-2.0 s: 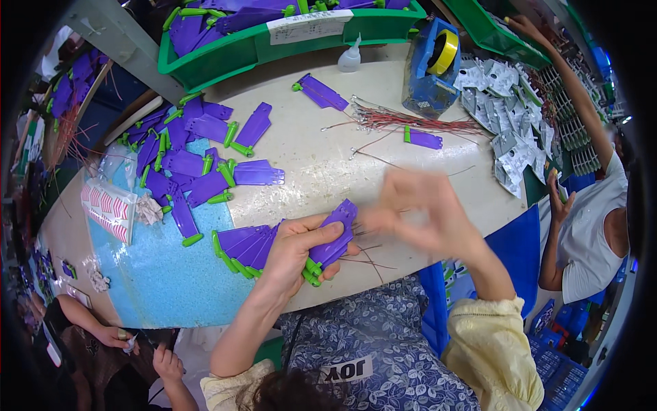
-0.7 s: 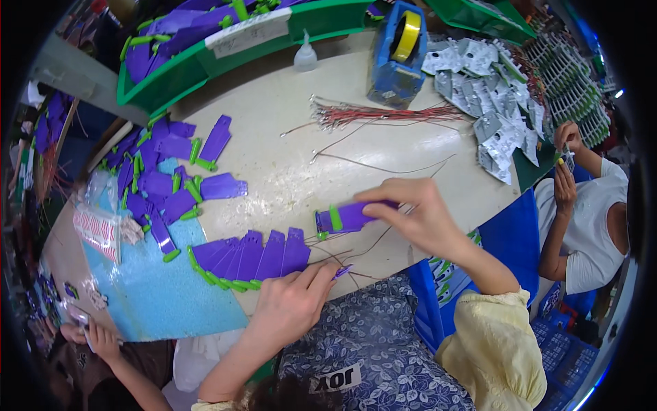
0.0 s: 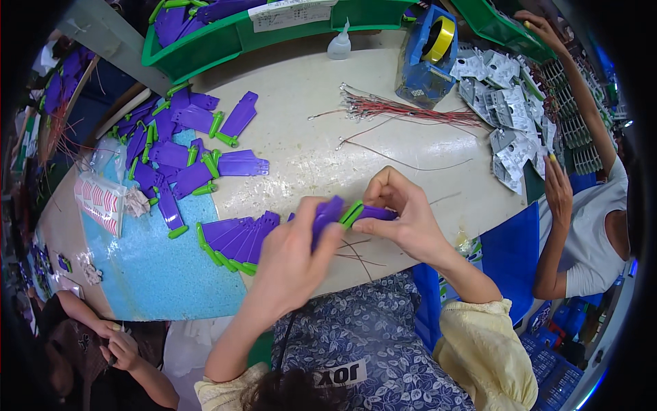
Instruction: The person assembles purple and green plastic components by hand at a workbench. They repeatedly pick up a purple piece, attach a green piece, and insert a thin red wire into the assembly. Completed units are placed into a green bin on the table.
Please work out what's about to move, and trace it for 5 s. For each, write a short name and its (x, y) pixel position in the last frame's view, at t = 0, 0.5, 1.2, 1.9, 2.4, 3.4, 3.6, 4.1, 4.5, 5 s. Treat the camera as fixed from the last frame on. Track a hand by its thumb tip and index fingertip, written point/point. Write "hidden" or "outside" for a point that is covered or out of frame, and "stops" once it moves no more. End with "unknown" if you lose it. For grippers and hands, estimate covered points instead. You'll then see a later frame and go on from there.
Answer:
stack of wired purple and green pieces: (324, 218) (344, 222) (352, 223) (346, 216) (383, 216) (293, 239) (334, 227) (313, 231) (311, 227) (302, 210)
fanned row of purple and green pieces: (236, 241) (236, 241) (236, 241) (236, 241) (236, 241) (262, 260) (302, 244) (290, 241) (285, 236) (285, 216)
blue tape dispenser with yellow tape: (428, 57) (428, 57) (428, 57) (421, 45) (421, 55) stops
left hand: (333, 228)/(324, 212) (349, 228)/(347, 209) (364, 211)/(364, 218) (358, 214)/(353, 212) (385, 224)/(379, 184) (274, 270)/(259, 234) (302, 249)/(304, 211) (303, 251)/(304, 216) (296, 248)/(288, 211) (305, 217)/(287, 205)
right hand: (355, 226)/(371, 202) (388, 221)/(390, 209) (426, 140)/(443, 120) (434, 94)/(453, 65) (394, 221)/(390, 204) (323, 235)/(292, 209) (360, 233)/(348, 202) (347, 236)/(314, 213) (346, 228)/(324, 199) (327, 205)/(328, 190)

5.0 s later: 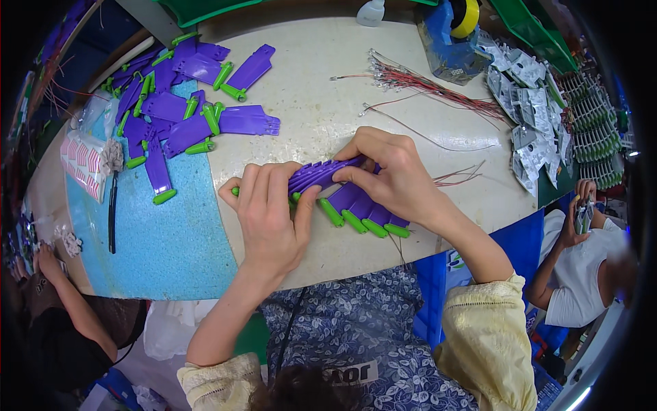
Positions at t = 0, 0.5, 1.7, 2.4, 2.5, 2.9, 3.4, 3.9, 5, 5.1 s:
stack of wired purple and green pieces: (313, 180) (307, 181) (287, 180) (287, 199) (287, 204) (256, 152) (282, 147) (292, 202) (59, 56) (51, 75)
fanned row of purple and green pieces: (296, 183) (295, 182) (268, 188) (253, 210) (245, 216) (176, 134) (242, 97) (273, 182) hidden hidden
wired purple piece with green tip: hidden hidden hidden hidden hidden hidden hidden (280, 153) (342, 153) (330, 148)
left hand: (316, 188)/(297, 171) (315, 190)/(295, 171) (275, 203)/(266, 174) (272, 228)/(260, 186) (273, 226)/(261, 189) (275, 205)/(185, 106) (331, 185)/(239, 113) (321, 201)/(268, 150) unknown
right hand: (343, 176)/(346, 160) (398, 210)/(379, 156) (365, 191)/(355, 161) (327, 189)/(284, 155) (324, 201)/(265, 178) (324, 203)/(268, 123) (334, 185)/(320, 100) (253, 186)/(247, 112) (337, 131)/(351, 103) (337, 42)/(351, 15)

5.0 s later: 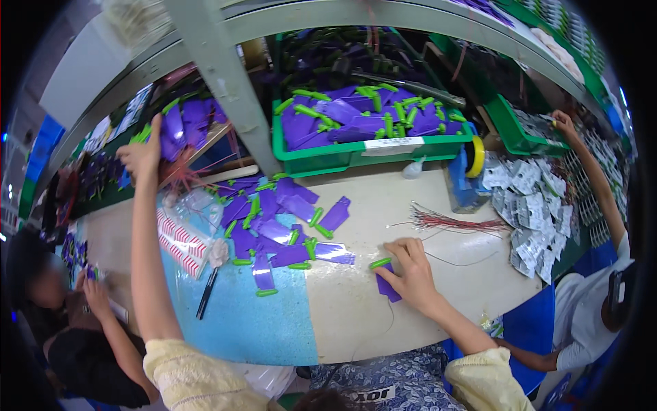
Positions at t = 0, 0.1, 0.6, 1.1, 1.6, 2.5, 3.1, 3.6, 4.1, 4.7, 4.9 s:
stack of wired purple and green pieces: (147, 136) (138, 149) (142, 157) (142, 157) (142, 157) (142, 157) (142, 157) (142, 157) (134, 186) hidden hidden
wired purple piece with green tip: (386, 279) (380, 278) (378, 279) (374, 274) (377, 274) (372, 274) (284, 244) hidden hidden hidden hidden
mallet with metal handle: (395, 83) (395, 83) (386, 79) (406, 272) (442, 221) (435, 204) (388, 78) (378, 75) (393, 90) stops
embossed gold tray: (190, 149) (190, 149) (190, 149) (190, 149) (190, 149) (190, 149) (190, 149) (175, 158) (167, 176) hidden hidden
left hand: (157, 116)/(118, 155) (142, 133)/(107, 166) (383, 308)/(378, 281) (394, 326)/(386, 289) (392, 296)/(386, 279) (380, 279)/(373, 262) (282, 251)/(273, 240) (130, 186)/(123, 188) (135, 225)/(140, 211) unknown
right hand: (382, 262)/(391, 245) (385, 211)/(393, 193) (380, 80)/(395, 80) (411, 284)/(423, 286) (436, 244)/(443, 251) (436, 216)/(450, 225) (375, 79)/(386, 76) (392, 83)/(393, 76) (397, 216)/(398, 211) (304, 277)/(302, 273) (300, 282)/(298, 278)

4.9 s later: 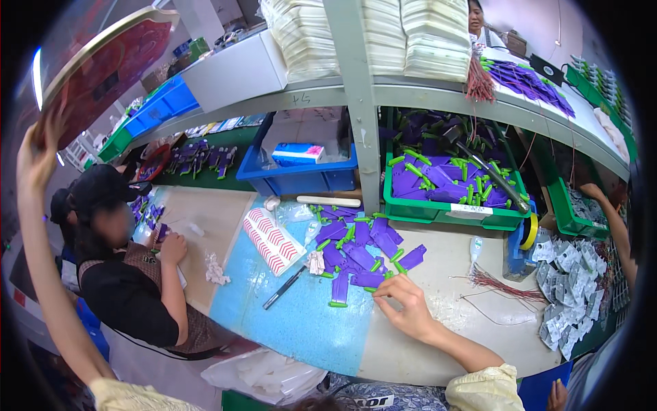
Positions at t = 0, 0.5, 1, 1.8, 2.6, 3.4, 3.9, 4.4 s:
embossed gold tray: (108, 72) (150, 82) (163, 37) (294, 204) (310, 159) stops
handful of purple and green pieces: hidden hidden hidden hidden (423, 184) (434, 147) (421, 254) (425, 245)
left hand: (49, 115)/(58, 105) (138, 68)/(138, 74) (143, 46)/(139, 37) (265, 270)/(253, 259) (413, 244)/(396, 213) (428, 292)/(421, 265) (382, 271)/(367, 248) (339, 216)/(342, 207)
right hand: (382, 298)/(383, 294) (394, 293)/(394, 289) (390, 287)/(389, 283) (384, 312)/(384, 308) (400, 189)/(407, 152) (433, 164)/(433, 130) (423, 251)/(442, 227) (369, 232)/(371, 225)

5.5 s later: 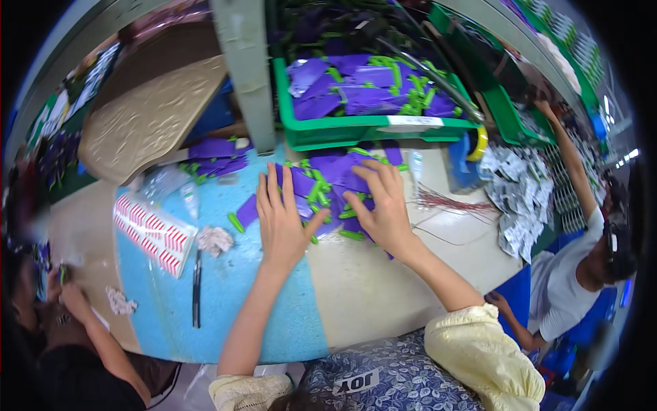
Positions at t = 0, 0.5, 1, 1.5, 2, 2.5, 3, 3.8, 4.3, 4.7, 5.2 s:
small white glue bottle: (416, 164) (418, 162) (423, 152) (429, 160) (429, 160) (429, 160) (419, 163) (444, 157) stops
bunch of purple and green pieces: hidden hidden hidden hidden (363, 268) (322, 278) (322, 251) (376, 256) (370, 256) (318, 253) (379, 270)
small bunch of purple and green pieces: hidden hidden hidden hidden hidden hidden hidden (417, 243) (406, 270) (393, 154) (448, 245)
left hand: (323, 210)/(284, 168) (381, 246)/(387, 229) (383, 234)/(387, 218) (342, 184)/(339, 167) (355, 244)/(350, 225) (313, 252)/(327, 242) (330, 227)/(329, 224) (375, 238)/(380, 227) (390, 245)/(391, 243) (322, 269)/(309, 256) (402, 262)/(404, 255)
right hand: (349, 195)/(356, 168) (421, 184)/(412, 168) (434, 149)/(439, 144) (446, 158)/(454, 146) (382, 275)/(379, 254) (329, 170)/(326, 154) (416, 181)/(419, 170) (411, 234)/(421, 220) (404, 265)/(406, 249) (393, 162)/(406, 160) (413, 274)/(426, 252)

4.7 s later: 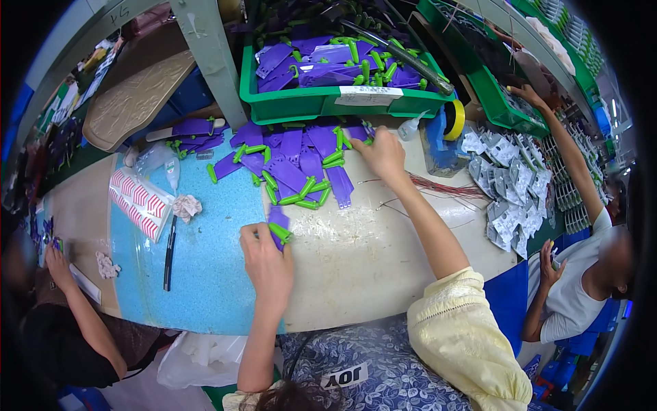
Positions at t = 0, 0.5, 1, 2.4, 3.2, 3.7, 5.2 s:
bunch of purple and green pieces: (278, 228) (328, 241) (296, 262) (288, 169) (302, 263) (319, 256) (296, 247)
small bunch of purple and green pieces: (361, 134) (405, 217) (363, 233) (348, 188) (375, 251) (378, 250) (367, 214)
left hand: (284, 245)/(269, 230) (351, 232)/(357, 227) (310, 253)/(314, 256) (290, 181)/(286, 163) (329, 260)/(323, 260) (332, 241)/(332, 230) (314, 243)/(303, 216)
right hand: (361, 142)/(375, 140) (367, 248)/(381, 225) (360, 238)/(353, 218) (351, 188)/(362, 186) (371, 253)/(365, 232) (352, 270)/(356, 244) (344, 230)/(354, 216)

